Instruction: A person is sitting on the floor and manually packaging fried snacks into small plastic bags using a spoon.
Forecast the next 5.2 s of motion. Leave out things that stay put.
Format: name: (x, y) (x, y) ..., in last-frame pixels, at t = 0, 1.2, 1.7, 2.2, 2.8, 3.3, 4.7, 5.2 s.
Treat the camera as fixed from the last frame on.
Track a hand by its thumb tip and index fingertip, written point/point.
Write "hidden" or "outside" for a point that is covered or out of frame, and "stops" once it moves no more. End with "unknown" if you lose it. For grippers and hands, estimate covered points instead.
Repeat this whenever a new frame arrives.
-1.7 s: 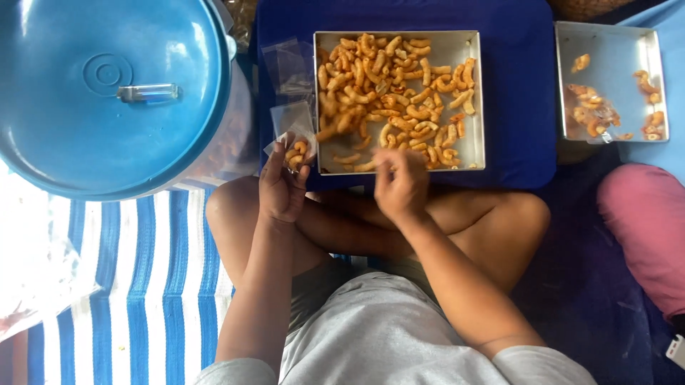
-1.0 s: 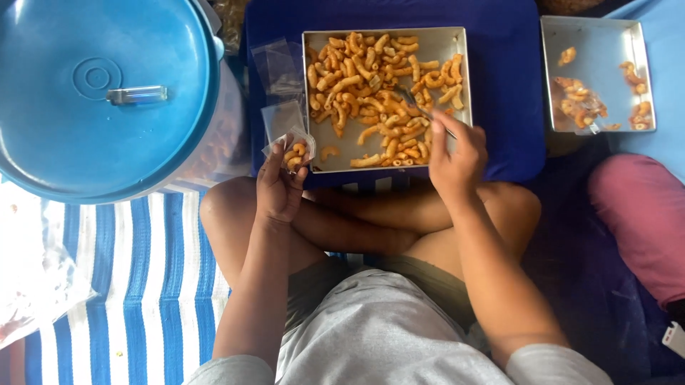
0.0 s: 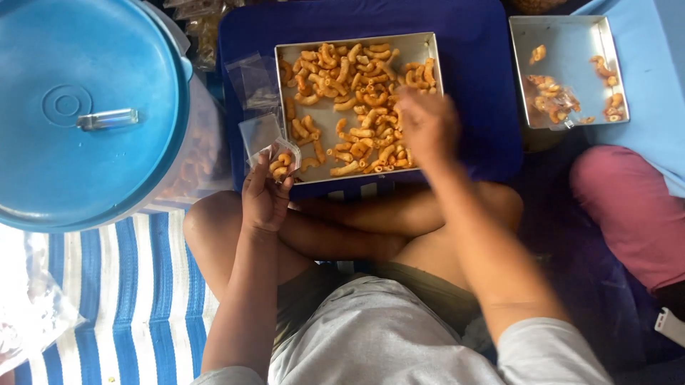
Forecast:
metal spoon: (400, 91) (432, 129) (432, 133) (433, 130) (436, 131) (439, 133) stops
left hand: (258, 159)/(273, 146) (266, 159)/(278, 149) (265, 159)/(276, 149) (271, 159)/(280, 151) stops
right hand: (402, 110)/(398, 99) (438, 144)/(434, 135) (450, 146)/(444, 139) (460, 139)/(453, 134) (463, 139)/(459, 135) (469, 139)/(466, 135) (480, 144)/(470, 141) (479, 145)/(469, 141)

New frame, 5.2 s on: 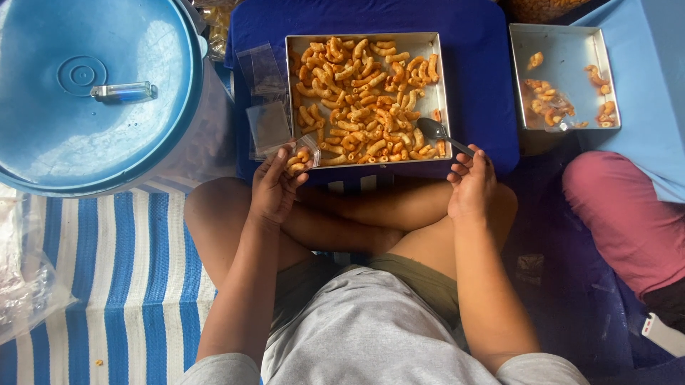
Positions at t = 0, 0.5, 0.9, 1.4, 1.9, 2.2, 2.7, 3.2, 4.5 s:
metal spoon: (446, 138) (445, 137) (425, 113) (435, 129) (439, 124) (426, 127) (422, 125) (413, 118) (390, 111)
small clear plastic bag of snacks: (301, 156) (301, 153) (329, 132) (331, 132) (339, 132) (339, 131) (339, 130) (349, 133) (349, 127)
left hand: (281, 152)/(290, 149) (281, 147)/(291, 143) (311, 124)/(318, 118) (311, 125)/(318, 121) (320, 123)/(326, 119) (321, 123)/(327, 118) (323, 122)/(328, 118) (338, 120)/(343, 116) (332, 114)/(344, 109)
right hand: (482, 152)/(472, 148) (482, 148)/(473, 145) (474, 117)/(463, 113) (467, 123)/(456, 124) (480, 120)/(468, 122) (448, 122)/(440, 123) (456, 123)/(445, 124) (448, 109)/(438, 111) (423, 106)/(410, 107)

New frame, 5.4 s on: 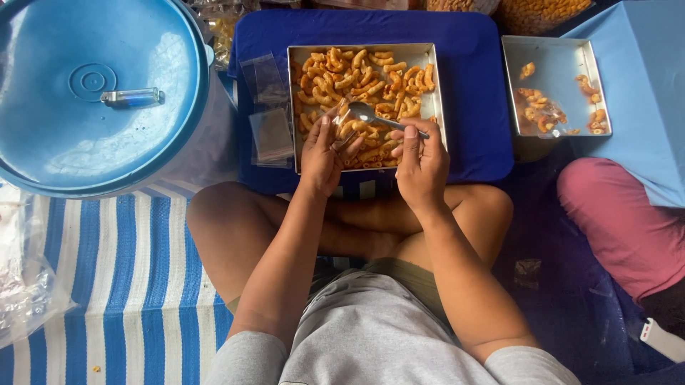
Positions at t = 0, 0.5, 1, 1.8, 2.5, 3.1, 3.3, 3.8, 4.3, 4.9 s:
metal spoon: (384, 121) (386, 121) (397, 132) (390, 110) (382, 110) (360, 128) (360, 129) (360, 129) (361, 132) (358, 147)
small clear plastic bag of snacks: (345, 128) (340, 127) (321, 124) (336, 128) (335, 128) (334, 131) (335, 131) (335, 131) (336, 132) (281, 131)
left hand: (326, 118)/(337, 108) (321, 117)/(328, 105) (303, 119)/(310, 106) (319, 120)/(325, 110) (318, 122)/(323, 111) (322, 122)/(323, 107) (324, 123)/(323, 108) (329, 123)/(328, 108) (326, 122)/(330, 110) (265, 134)/(272, 122)
right hand: (413, 128)/(402, 124) (417, 129)/(408, 125) (427, 131)/(417, 130) (422, 101)/(411, 103) (405, 115)/(397, 108) (385, 146)/(375, 138) (387, 145)/(376, 137) (382, 147)/(372, 139) (381, 148)/(373, 140) (386, 150)/(378, 149)

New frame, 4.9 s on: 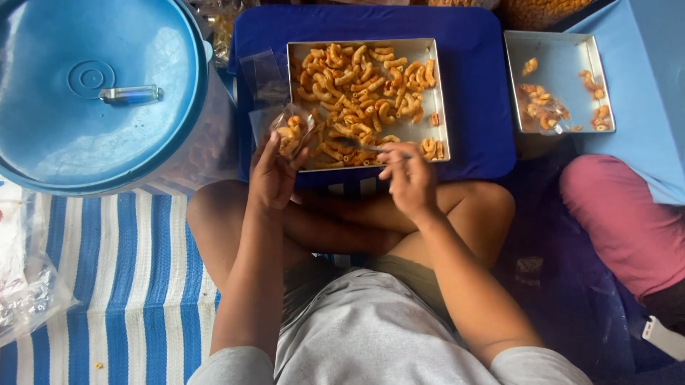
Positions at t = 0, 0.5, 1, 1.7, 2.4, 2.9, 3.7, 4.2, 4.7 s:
metal spoon: (366, 148) (351, 158) (386, 151) (456, 135) (414, 155) (439, 144) (398, 155) (386, 151) (365, 156)
small clear plastic bag of snacks: (290, 130) (279, 142) (282, 144) (284, 146) (288, 146) stops
left hand: (275, 134)/(281, 122) (261, 147)/(268, 128) (267, 147)/(272, 130) (269, 148)/(277, 140) (274, 148)/(281, 140) (273, 147)/(284, 142) (273, 150)/(281, 147) stops
right hand: (394, 151)/(386, 150) (381, 160)/(372, 162) (416, 154)/(408, 154) (494, 140)/(482, 137) (447, 153)/(438, 153) (466, 150)/(458, 146) (428, 154)/(421, 154) (415, 150)/(408, 149) (393, 155)/(386, 154)

